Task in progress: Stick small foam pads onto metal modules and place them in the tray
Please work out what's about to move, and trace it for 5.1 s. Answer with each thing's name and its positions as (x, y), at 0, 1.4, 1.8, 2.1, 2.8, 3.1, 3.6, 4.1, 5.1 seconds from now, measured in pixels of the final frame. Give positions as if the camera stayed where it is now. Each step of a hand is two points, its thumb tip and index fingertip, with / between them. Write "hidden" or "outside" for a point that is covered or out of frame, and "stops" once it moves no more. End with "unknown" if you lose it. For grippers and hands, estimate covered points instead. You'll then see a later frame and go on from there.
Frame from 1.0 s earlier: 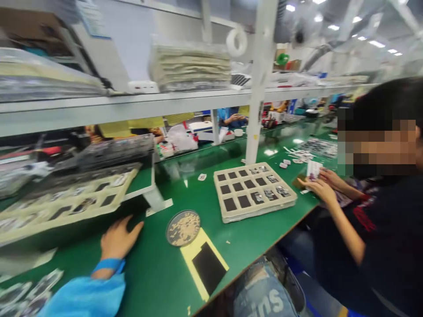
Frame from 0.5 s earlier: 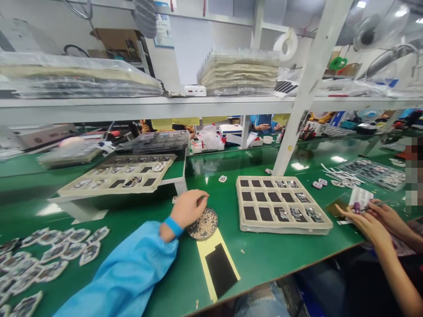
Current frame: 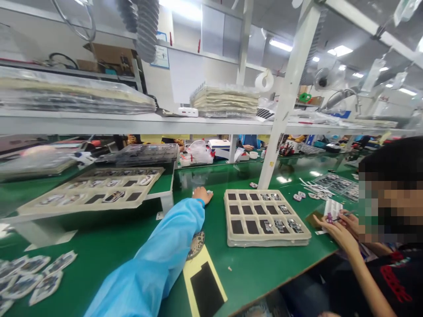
white module housing: (209, 193) (191, 275) (193, 275) stops
left hand: (214, 192)/(207, 190) (189, 270)/(197, 264) (190, 272)/(198, 264) (189, 277)/(198, 264) (190, 276)/(201, 266) (192, 277)/(203, 266) (191, 276)/(201, 267) (193, 276)/(206, 261) (193, 278)/(205, 263)
right hand: (326, 253)/(307, 248) (211, 247)/(209, 245) (213, 260)/(208, 255) (214, 252)/(211, 248) (215, 256)/(212, 250) (216, 254)/(213, 248) (216, 247)/(213, 242) (214, 252)/(210, 246) (215, 255)/(212, 247)

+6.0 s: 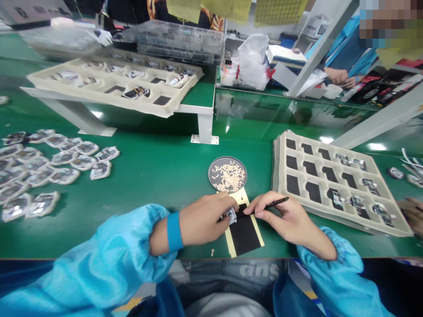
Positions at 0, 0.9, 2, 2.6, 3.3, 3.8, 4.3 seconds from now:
black tweezers: (268, 206) (356, 198) (257, 175) (271, 170) (258, 177) (258, 178) (254, 178)
white module housing: (229, 215) (242, 207) (228, 187) (230, 184) (232, 179) (233, 180) (234, 182)
small circuit board module: (337, 200) (341, 200) (244, 185) (245, 173) (233, 178) (232, 180) (233, 181)
left hand: (228, 217)/(238, 213) (242, 212)/(247, 200) (235, 181)/(233, 183) (229, 171)/(233, 174) (230, 186)/(233, 167) (234, 185)/(234, 167) (238, 185)/(239, 172)
right hand: (259, 214)/(258, 212) (337, 204)/(342, 197) (246, 176)/(245, 190) (251, 176)/(246, 174) (241, 179)/(243, 190) (240, 179)/(244, 183) (238, 182)/(239, 175)

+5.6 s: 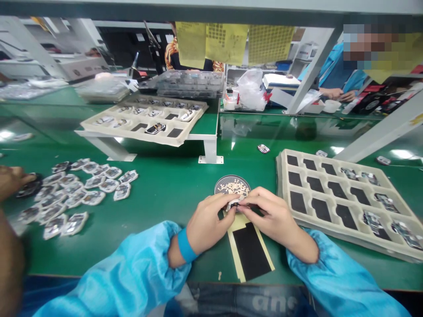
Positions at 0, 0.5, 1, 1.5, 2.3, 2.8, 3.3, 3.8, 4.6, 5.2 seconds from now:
black tweezers: (254, 208) (245, 185) (265, 195) (263, 201) (263, 199) (275, 200) (273, 200) (275, 202) (283, 183) (359, 169)
white module housing: (233, 205) (204, 172) hidden hidden hidden hidden hidden hidden hidden hidden
white module housing: (263, 148) (263, 148) (263, 148) (260, 148) (233, 198) (235, 201) (235, 200) (234, 200) (240, 194) (232, 195)
small circuit board module: (233, 204) (204, 171) hidden hidden hidden hidden hidden hidden hidden hidden
left hand: (234, 207)/(241, 197) (203, 176)/(203, 166) (209, 162)/(206, 163) (265, 152)/(257, 146) (245, 206)/(241, 191) (241, 197)/(242, 191) (241, 196)/(242, 190) (237, 192)/(242, 188) (238, 195)/(235, 187) (238, 189)/(231, 187)
right hand: (244, 209)/(240, 202) (244, 187)/(242, 191) (258, 194)/(263, 208) (256, 208)/(250, 205) (257, 205)/(256, 202) (259, 202)/(259, 199) (257, 202)/(256, 199) (259, 207)/(257, 203) (272, 181)/(273, 182) (346, 171)/(356, 174)

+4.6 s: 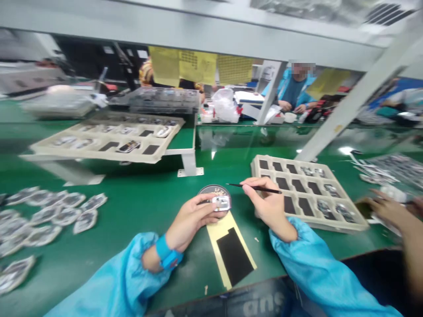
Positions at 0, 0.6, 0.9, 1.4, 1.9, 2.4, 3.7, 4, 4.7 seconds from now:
black tweezers: (256, 188) (315, 168) (314, 165) (238, 192) (235, 195) (235, 191) (231, 194) (228, 192) (230, 198)
white module housing: (221, 203) (214, 207) (212, 213) (206, 201) (212, 199) (215, 199) (214, 205) stops
small circuit board module: hidden hidden (310, 172) (223, 194) (217, 197) (216, 198) (217, 200) (214, 197) (211, 201)
left hand: (219, 204)/(216, 197) (218, 198)/(213, 198) (213, 196)/(215, 200) (205, 195)/(213, 191) (211, 204)/(214, 187) (218, 206)/(214, 188) (217, 207)/(219, 198) (214, 203)/(215, 196) (216, 202)/(218, 197)
right hand: (247, 187)/(249, 188) (307, 171)/(314, 173) (309, 171)/(315, 168) (225, 194)/(228, 191) (219, 203)/(227, 211) (221, 199)/(226, 207) (218, 205)/(221, 197) (215, 204)/(216, 196) (222, 201)/(219, 197)

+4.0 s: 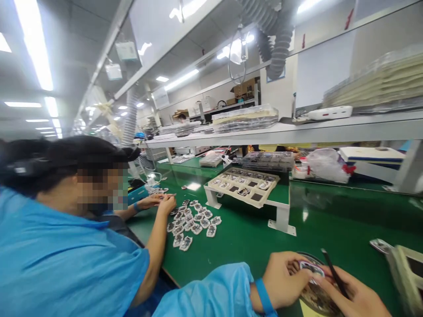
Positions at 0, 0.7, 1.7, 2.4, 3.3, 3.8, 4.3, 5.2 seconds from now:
black tweezers: (334, 273) (339, 282) (343, 289) (332, 274) (346, 284) (335, 304) (353, 311) outside
white module housing: (311, 269) (308, 270) (317, 274) (279, 242) hidden hidden hidden hidden
white module housing: (379, 245) (379, 245) (379, 245) (379, 245) (356, 232) (313, 276) (301, 303) (300, 303)
small circuit board module: (311, 267) (308, 269) (317, 273) (279, 241) hidden hidden hidden hidden
left hand: (312, 273)/(313, 266) (316, 274)/(318, 269) (312, 275)/(320, 267) (278, 238)/(280, 237) (355, 240)/(339, 230) (314, 288)/(310, 287) outside outside
right hand: (313, 277)/(313, 269) (325, 277)/(320, 271) (328, 284)/(319, 274) (323, 268)/(314, 262) (334, 288)/(329, 283) (324, 309)/(324, 311) (339, 316)/(338, 312) outside/(333, 314)

